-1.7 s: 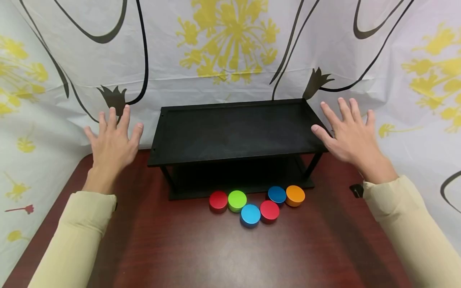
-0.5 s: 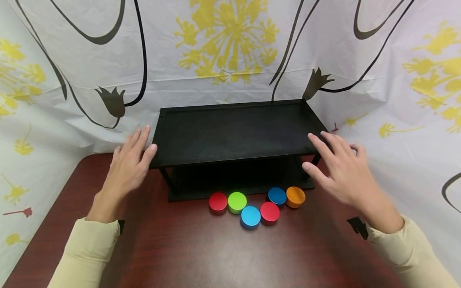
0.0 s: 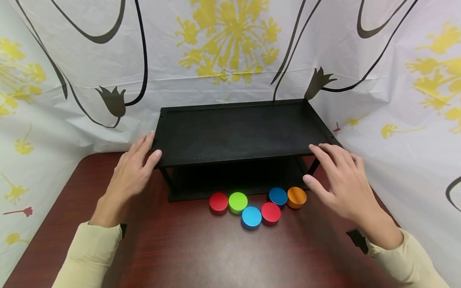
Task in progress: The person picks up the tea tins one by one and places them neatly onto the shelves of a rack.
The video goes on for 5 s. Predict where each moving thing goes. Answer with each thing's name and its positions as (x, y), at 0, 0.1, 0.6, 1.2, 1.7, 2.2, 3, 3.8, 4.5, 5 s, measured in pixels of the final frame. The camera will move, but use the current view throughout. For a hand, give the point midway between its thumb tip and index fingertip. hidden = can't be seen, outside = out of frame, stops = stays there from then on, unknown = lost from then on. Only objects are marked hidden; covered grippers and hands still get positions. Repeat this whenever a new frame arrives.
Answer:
right hand: (311, 162) (312, 164) (310, 176) (308, 184) (307, 184) (307, 185) (301, 194) stops

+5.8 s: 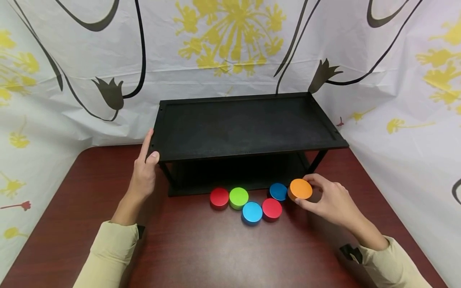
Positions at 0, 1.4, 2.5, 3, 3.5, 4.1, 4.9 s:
orange tea tin: (300, 190) (318, 157) (325, 135) (322, 132) (322, 129) (323, 128) (325, 127)
right hand: (304, 191) (321, 160) (329, 133) (328, 131) (326, 128) (327, 126) (330, 126)

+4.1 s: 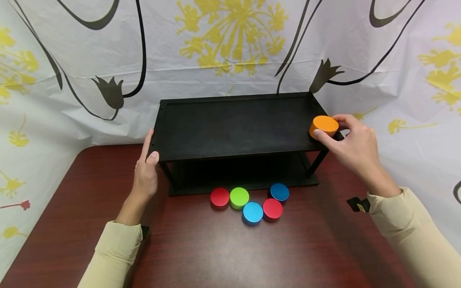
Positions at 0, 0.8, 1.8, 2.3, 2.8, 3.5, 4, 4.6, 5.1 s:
right hand: (329, 126) (331, 126) (334, 124) (324, 143) (310, 166) (298, 181) (291, 184) (286, 191) (284, 193)

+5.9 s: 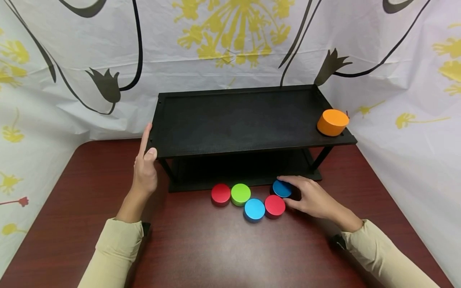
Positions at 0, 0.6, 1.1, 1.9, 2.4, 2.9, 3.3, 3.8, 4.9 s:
dark blue tea tin: (282, 189) (282, 186) (282, 185) (285, 180) (291, 170) (300, 156) (303, 140) (304, 132) (305, 126)
right hand: (285, 190) (286, 186) (285, 185) (288, 179) (294, 170) (302, 155) (306, 139) (308, 130) (308, 123)

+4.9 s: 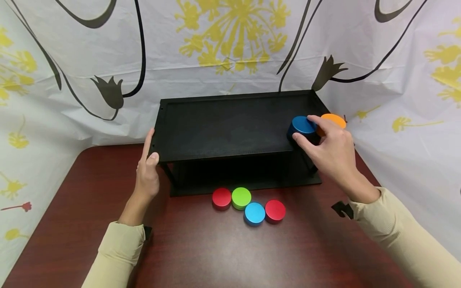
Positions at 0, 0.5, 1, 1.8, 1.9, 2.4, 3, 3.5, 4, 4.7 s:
right hand: (305, 126) (304, 126) (304, 126) (313, 127) (314, 130) (309, 152) (291, 174) (279, 193) (277, 202) (275, 210)

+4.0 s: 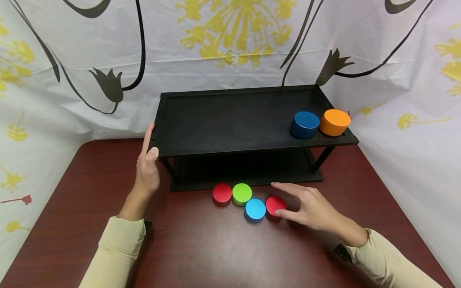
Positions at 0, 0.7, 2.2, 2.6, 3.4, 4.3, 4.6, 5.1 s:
red tea tin: (276, 207) (276, 207) (277, 197) (277, 192) (281, 182) (286, 169) (285, 161) (283, 146)
right hand: (279, 200) (276, 207) (277, 197) (277, 192) (281, 182) (285, 167) (285, 160) (282, 145)

